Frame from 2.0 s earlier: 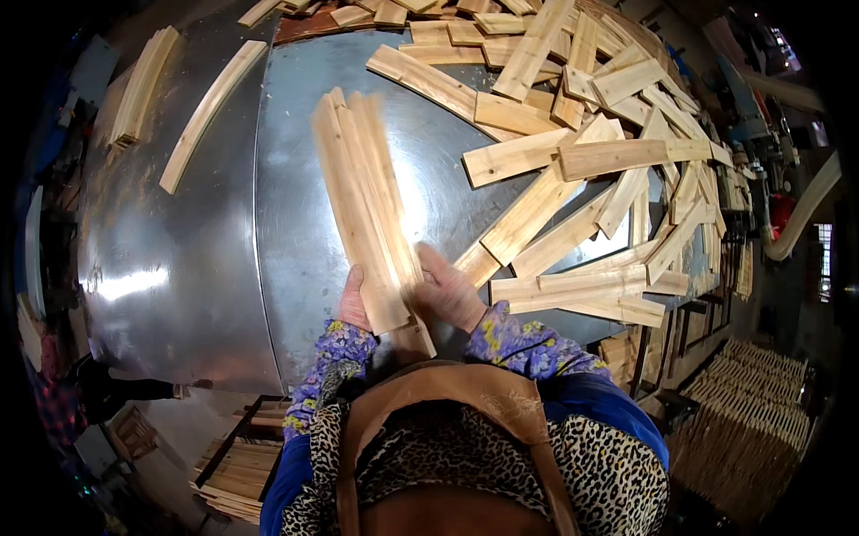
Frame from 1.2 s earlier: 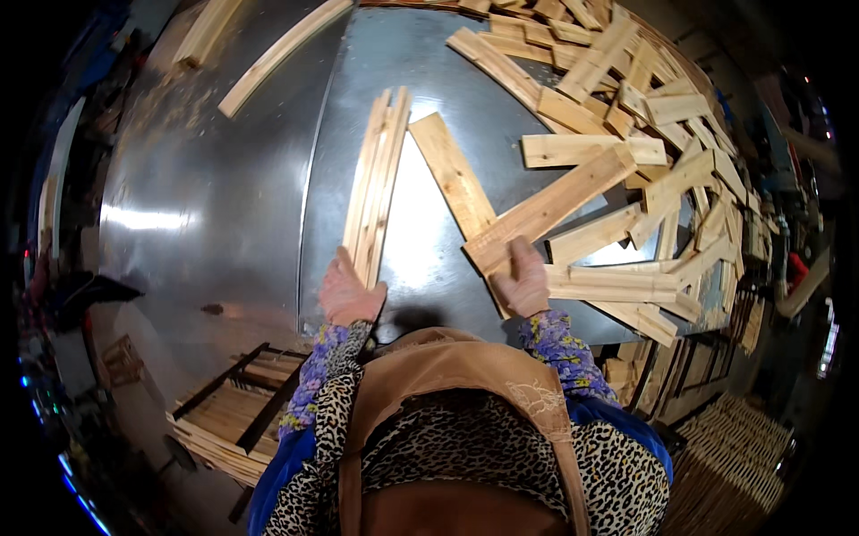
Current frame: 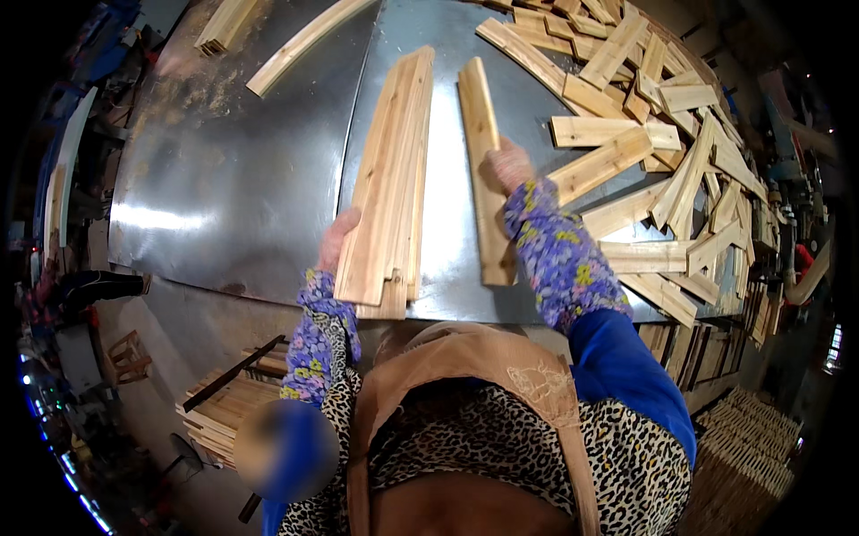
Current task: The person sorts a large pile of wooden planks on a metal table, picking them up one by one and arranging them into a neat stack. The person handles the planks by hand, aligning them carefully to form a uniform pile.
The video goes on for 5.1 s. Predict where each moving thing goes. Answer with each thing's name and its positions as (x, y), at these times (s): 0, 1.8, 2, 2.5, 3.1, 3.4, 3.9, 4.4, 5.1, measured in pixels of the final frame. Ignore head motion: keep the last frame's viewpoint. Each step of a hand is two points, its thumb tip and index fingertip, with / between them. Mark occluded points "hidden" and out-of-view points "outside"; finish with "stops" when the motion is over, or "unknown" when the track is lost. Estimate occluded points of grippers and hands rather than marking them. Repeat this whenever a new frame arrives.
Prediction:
stack of pale wooden planks: (407, 188) (355, 168) (361, 152) (382, 143) (388, 153) (396, 153) (393, 157) (394, 160) (400, 164)
pale wooden plank: hidden (409, 149) (402, 115) (401, 162) hidden hidden hidden hidden hidden
pale wooden plank: hidden hidden hidden (603, 83) (417, 158) (404, 166) hidden hidden hidden
pale wooden plank: hidden hidden hidden hidden (611, 155) (610, 159) (447, 180) (447, 188) hidden
knotty pale plank: (611, 133) (611, 133) (611, 133) (611, 133) (611, 133) (611, 133) (611, 133) (524, 112) (435, 158)
orange-brown plank: hidden hidden hidden (554, 70) (554, 70) (554, 70) (554, 70) (554, 70) (543, 98)
left hand: (360, 215)/(392, 204) (372, 248)/(353, 231) (376, 244)/(358, 221) (412, 252)/(377, 216) (408, 247)/(366, 207) (413, 249)/(369, 207) (428, 246)/(367, 211) (425, 235)/(376, 204) (431, 246)/(378, 206)
right hand: (484, 164)/(483, 150) (395, 90)/(410, 71) (370, 146)/(401, 115) (562, 106)/(584, 80) (415, 174)/(427, 163) (578, 163)/(583, 138) (442, 169)/(443, 170) (526, 113)/(525, 118) (538, 158)/(561, 135)

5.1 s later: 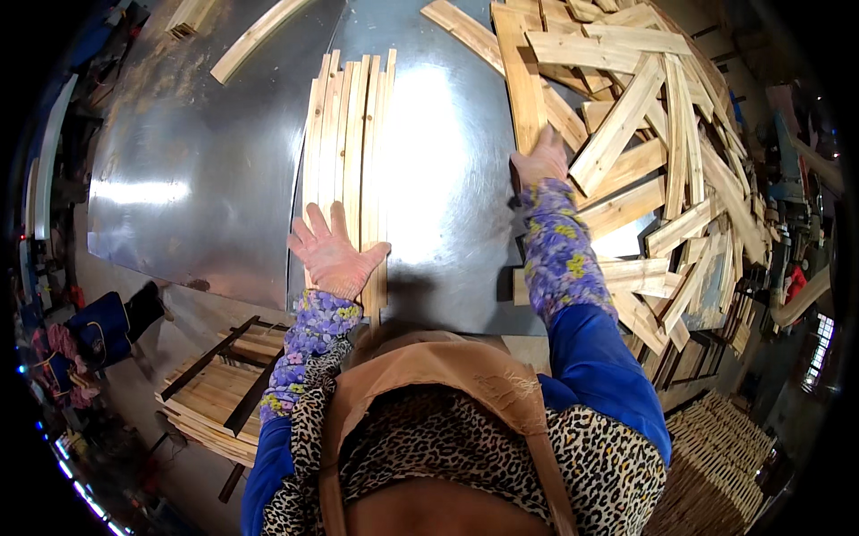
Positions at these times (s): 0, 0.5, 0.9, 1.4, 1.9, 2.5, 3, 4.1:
stack of pale wooden planks: (346, 167) (326, 149) stops
orange-brown plank: (523, 87) (455, 123) (380, 46) (339, 64) (195, 236) (219, 247) stops
pale wooden plank: (483, 47) (483, 47) (470, 52) (392, 99) (364, 141) hidden hidden hidden
pale wooden plank: (617, 127) (617, 127) (617, 127) (617, 127) (617, 127) (617, 127) (617, 127) (475, 141)
left hand: (386, 248)/(332, 205) (436, 203)/(436, 205) (361, 122)/(364, 118) (319, 135)/(328, 131) (211, 162)/(217, 153) (440, 200)/(432, 169) (459, 134)/(435, 94) (453, 196)/(455, 188)
right hand: (511, 154)/(539, 129) (497, 130)/(494, 129) (480, 120)/(501, 104) (406, 176)/(430, 152) (378, 166)/(407, 158) (438, 132)/(431, 131) (512, 113)/(508, 119) (554, 155)/(573, 147)

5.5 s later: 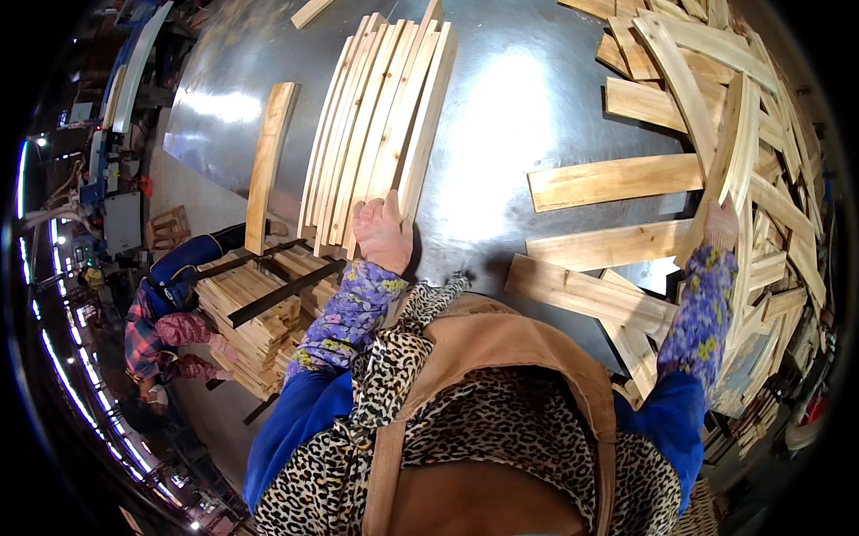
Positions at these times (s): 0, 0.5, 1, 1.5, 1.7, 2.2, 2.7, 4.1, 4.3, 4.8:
stack of pale wooden planks: (376, 134) (368, 93) stops
pale wooden plank: (725, 161) (402, 107) (269, 167) (301, 488) (377, 502) hidden hidden hidden hidden hidden
tan wooden plank: (611, 245) (611, 245) (611, 245) (611, 245) (611, 245) (611, 245) (544, 196) outside stops
orange-brown plank: hidden (577, 59) (577, 59) (577, 59) (577, 59) (577, 59) (577, 59) (577, 59) (546, 84) (563, 70)
pale wooden plank: hidden hidden hidden hidden hidden hidden (647, 112) (667, 96) (676, 94) (646, 141)
left hand: (405, 219)/(397, 193) (363, 179)/(372, 164) (280, 225)/(286, 210) (324, 473)/(332, 474) (384, 485)/(396, 486) (362, 467)/(357, 476) (294, 271)/(281, 259) (528, 49)/(529, 28) (562, 118)/(566, 80) (514, 88)/(497, 67)
right hand: (709, 196)/(717, 187) (400, 198)/(428, 175) (436, 177)/(435, 171) (446, 134)/(452, 111) (452, 133)/(458, 112) (456, 225)/(458, 200) (588, 194)/(599, 201) (595, 148)/(630, 129) (629, 158)/(671, 151) (606, 169)/(634, 169)

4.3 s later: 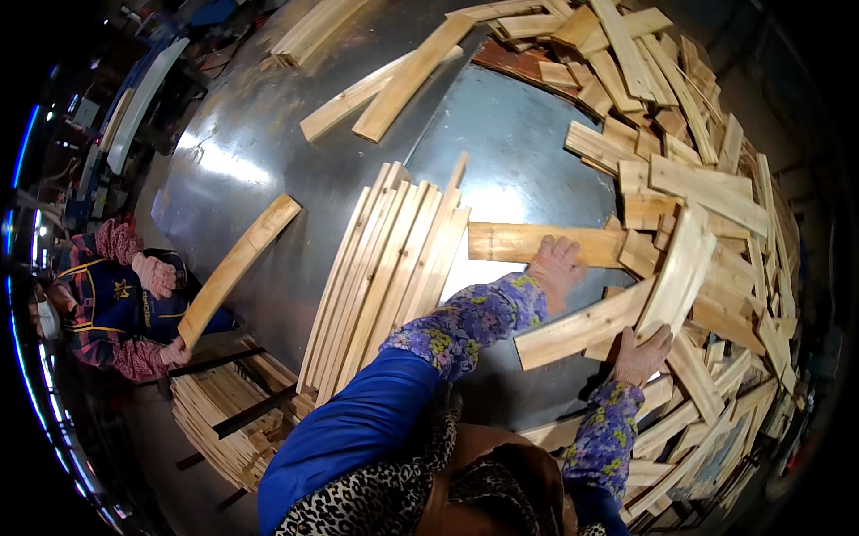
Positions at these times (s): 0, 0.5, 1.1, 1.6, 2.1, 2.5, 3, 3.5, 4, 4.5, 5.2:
orange-brown plank: (550, 244) (568, 244) (483, 276) (470, 242) (427, 60) (386, 98) stops
pale wooden plank: (678, 272) (645, 336) (576, 336) (506, 317) (444, 300) (444, 300) (444, 300) (444, 300) hidden hidden hidden
pale wooden plank: (663, 326) (663, 326) (663, 326) (663, 326) (603, 282) (582, 312) (528, 365) stops
knotty pale plank: (584, 326) (584, 326) (584, 326) (584, 326) (584, 326) (534, 294) (506, 316) (507, 314) (463, 298) (475, 307) (449, 293)
pale wooden plank: hidden hidden hidden hidden (722, 321) (722, 321) (722, 321) (547, 309) (477, 308) (485, 320) hidden
knotty wooden plank: hidden hidden hidden hidden (572, 273) (572, 273) (572, 273) (572, 273) (577, 282) (495, 326) (466, 299)
reddish wooden plank: hidden hidden hidden hidden hidden hidden hidden (587, 340) (587, 340) (594, 317) (554, 326)
left hand: (567, 296)/(575, 254) (534, 290)/(515, 253) (452, 309)/(497, 329) (438, 265)/(486, 286) (451, 118)/(422, 92) (504, 337)/(490, 298) (511, 356)/(514, 341) (497, 363)/(484, 332) (467, 351)/(455, 330) (461, 353)/(441, 322) (402, 311)/(426, 309)
right hand: (622, 328)/(662, 317) (603, 353)/(626, 339) (579, 338)/(560, 310) (446, 346)/(455, 328) (624, 351)/(655, 328) (576, 346)/(575, 342) (563, 325)/(564, 325) (512, 354)/(518, 348) (577, 310)/(592, 281) (576, 305)/(570, 314) (548, 312)/(558, 309)

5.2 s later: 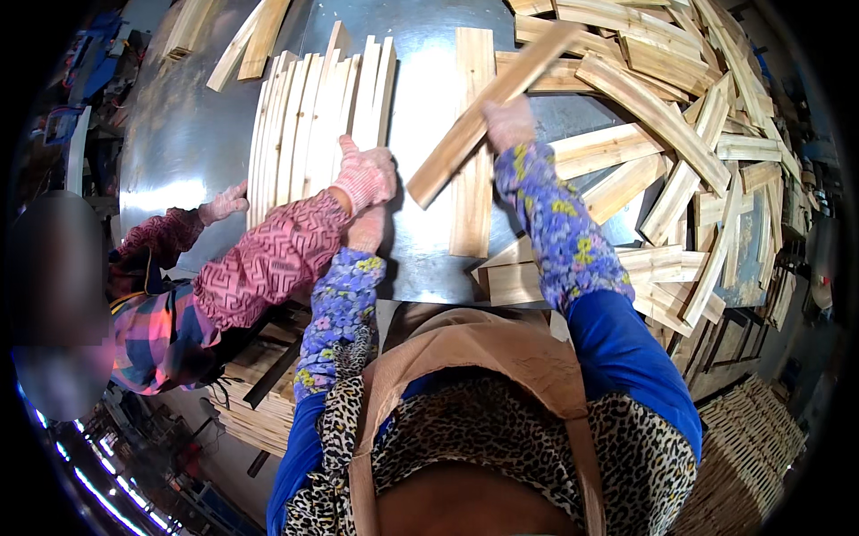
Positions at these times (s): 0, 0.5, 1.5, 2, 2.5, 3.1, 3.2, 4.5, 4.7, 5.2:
pale wooden plank: (472, 154) (472, 154) (434, 131) (654, 279) (503, 154) hidden hidden hidden hidden hidden
reddish wooden plank: (494, 114) (292, 151) (272, 192) stops
pale wooden plank: hidden (711, 257) (746, 227) (727, 284) (673, 264) hidden hidden hidden hidden hidden
bundle of pale wooden planks: hidden hidden hidden (613, 280) (496, 159) (367, 164) (360, 164) (383, 162) (371, 159) (300, 185)
pale wooden plank: hidden (594, 161) (594, 161) (594, 161) (594, 161) (574, 162) (570, 157) (410, 176) (381, 155) hidden
left hand: (341, 161)/(362, 149) (283, 270)/(255, 253) (400, 242)/(383, 202) (544, 297)/(572, 262) (467, 246)/(473, 183) (364, 248)/(342, 216) (350, 251)/(330, 218) (352, 224)/(372, 215) (342, 228)/(339, 210) (294, 250)/(278, 241)
right hand: (482, 104)/(496, 106) (258, 234)/(277, 219) (709, 260)/(735, 265) (701, 296)/(703, 289) (637, 279)/(617, 252) (571, 172)/(555, 132) (569, 168)/(554, 129) (416, 163)/(418, 165) (374, 203)/(407, 169) (310, 247)/(325, 202)

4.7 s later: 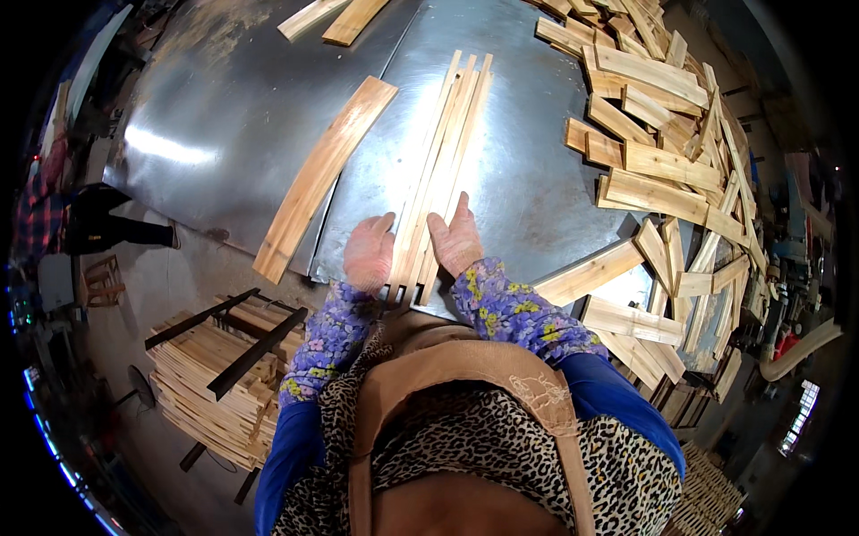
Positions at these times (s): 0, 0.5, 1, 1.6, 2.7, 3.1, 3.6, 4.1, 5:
bundle of pale wooden planks: (440, 174) (356, 176) (345, 193) (289, 269) (349, 165) (318, 156) (319, 167) stops
pale wooden plank: hidden hidden hidden (316, 167) (351, 143) (337, 161) (332, 165) hidden hidden
orange-brown plank: hidden hidden hidden hidden hidden (572, 112) (484, 181) (413, 68) outside
knotty pale plank: hidden hidden hidden hidden hidden hidden (651, 145) (567, 117) (517, 188)
left hand: (389, 232)/(387, 214) (332, 241)/(308, 226) (351, 250)/(312, 219) (324, 175)/(305, 135) (337, 192)/(307, 171) (314, 224)/(280, 189) (471, 217)/(448, 189) (409, 58)/(396, 57) (332, 229)/(309, 196)
right hand: (431, 217)/(465, 194) (357, 242)/(374, 201) (375, 78)/(391, 57) (319, 173)/(301, 150) (357, 194)/(353, 191) (485, 148)/(479, 120) (501, 163)/(481, 148) (591, 148)/(593, 114) (610, 199)/(619, 208)

